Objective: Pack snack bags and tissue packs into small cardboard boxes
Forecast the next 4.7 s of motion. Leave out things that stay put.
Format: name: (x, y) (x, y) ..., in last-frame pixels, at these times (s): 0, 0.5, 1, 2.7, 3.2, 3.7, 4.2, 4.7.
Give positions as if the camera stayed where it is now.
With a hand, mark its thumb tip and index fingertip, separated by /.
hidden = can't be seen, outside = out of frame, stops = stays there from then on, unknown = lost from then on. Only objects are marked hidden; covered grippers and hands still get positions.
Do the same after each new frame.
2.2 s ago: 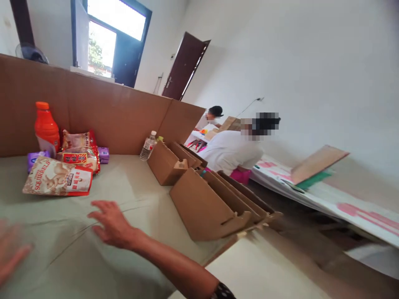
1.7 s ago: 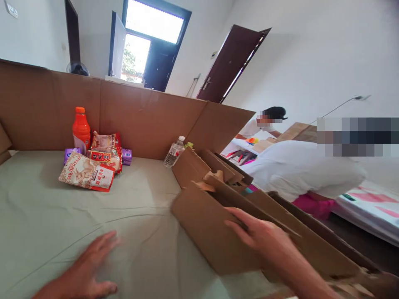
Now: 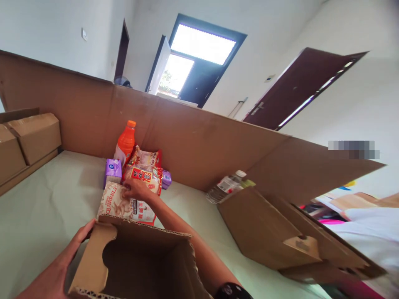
small cardboard box with notched flaps: (137, 262) (141, 290) (141, 290) (141, 290) (141, 290) outside outside (133, 292)
white and red Three Squirrels snack bag: (127, 204) (221, 222) outside outside outside outside (125, 276) hidden
right hand: (121, 193)/(123, 188) (226, 213)/(214, 212) outside unknown

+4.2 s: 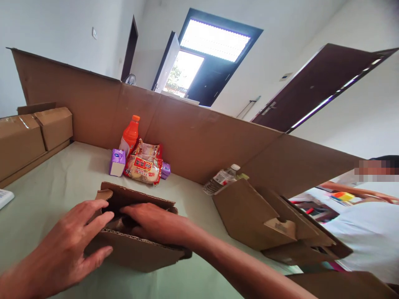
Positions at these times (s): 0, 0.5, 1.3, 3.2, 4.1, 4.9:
small cardboard box with notched flaps: (140, 233) (131, 225) (130, 229) (76, 139) stops
taped cardboard box: (252, 216) (252, 216) (252, 216) (251, 208) (150, 223) (153, 223)
red and clear rice cracker bag: (143, 169) (143, 169) (143, 169) (143, 169) (143, 169) (217, 137)
left hand: (103, 238)/(112, 220) (98, 237)/(97, 212) (99, 231)/(111, 209) (120, 232)/(122, 213) (126, 239)/(121, 189) (127, 237)/(122, 189)
right hand: (133, 226)/(123, 216) (166, 267)/(164, 226) (164, 249)/(152, 224) (260, 203)/(255, 198) (175, 173)/(169, 171) (214, 152)/(213, 155)

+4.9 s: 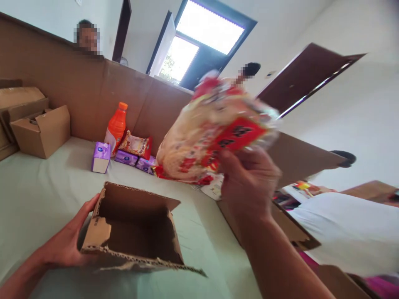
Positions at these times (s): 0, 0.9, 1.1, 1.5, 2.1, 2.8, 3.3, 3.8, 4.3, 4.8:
taped cardboard box: (134, 233) (133, 240) (135, 231) (136, 236) (134, 232) (1, 180) (4, 161) stops
small brown cardboard box: (290, 228) (290, 228) (290, 228) (290, 228) (290, 228) (290, 228) (290, 228) (268, 214) (225, 229) (141, 239)
red and clear rice cracker bag: (212, 133) (150, 209) (137, 225) (137, 225) hidden hidden hidden hidden hidden hidden
left hand: (100, 255)/(98, 194) (99, 265)/(100, 196) (100, 260)/(99, 200) (105, 230)/(109, 206) (109, 245)/(121, 215) outside unknown

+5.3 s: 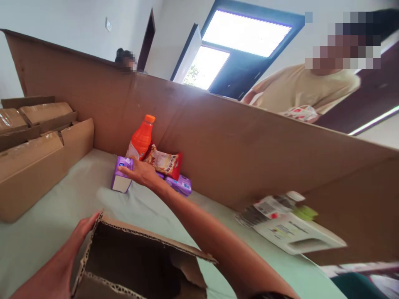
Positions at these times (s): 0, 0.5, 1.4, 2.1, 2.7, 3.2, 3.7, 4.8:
small brown cardboard box: (140, 264) (142, 298) outside outside outside outside (106, 213) (92, 148)
purple tissue pack: (123, 174) (151, 180) (162, 277) (140, 272) (154, 274) hidden hidden hidden
left hand: outside/(96, 214) outside/(99, 213) outside/(102, 214) outside/(104, 215) (97, 276)/(107, 248) (102, 282)/(120, 252) (76, 215)/(75, 202) (90, 160)/(85, 149)
right hand: (120, 169)/(130, 160) (160, 186)/(164, 166) (199, 292)/(157, 230) outside/(141, 254) (194, 260)/(179, 218) outside/(193, 266) (152, 191)/(142, 181) (112, 197)/(111, 189)

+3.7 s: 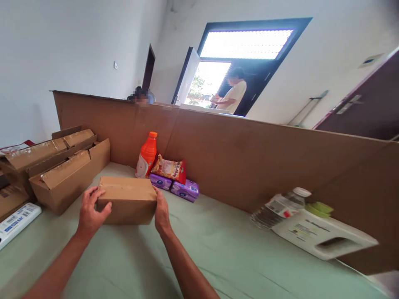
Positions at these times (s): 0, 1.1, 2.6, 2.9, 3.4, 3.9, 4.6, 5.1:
small brown cardboard box: (127, 200) (113, 161) (109, 159) stops
cardboard box with worn edges: hidden hidden outside (225, 289) (168, 244) (173, 247) (164, 253) (165, 250)
small red-edged snack bag: (169, 169) (169, 169) (169, 169) (169, 169) (169, 169) (172, 169) (176, 234) (158, 238)
left hand: (107, 204)/(106, 195) (111, 170)/(107, 161) outside/(188, 292) (162, 287)/(153, 218) (131, 254)/(125, 204) (138, 263)/(129, 209) (135, 268)/(130, 208) (136, 264)/(131, 207)
right hand: (159, 188)/(152, 183) (129, 200)/(128, 193) outside outside (206, 186)/(201, 185) (180, 161)/(180, 166) (211, 242)/(211, 258) (201, 232)/(189, 229)

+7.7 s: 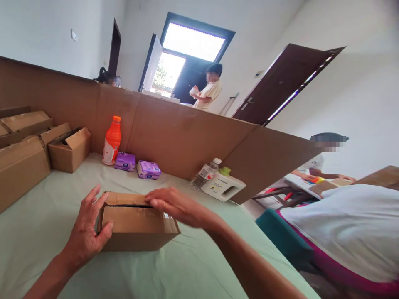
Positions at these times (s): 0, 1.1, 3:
cardboard box with worn edges: (136, 222) (43, 196) (26, 184)
left hand: (107, 217)/(110, 195) (29, 206)/(24, 195) outside
right hand: (148, 200)/(142, 203) (81, 220)/(84, 205) unknown

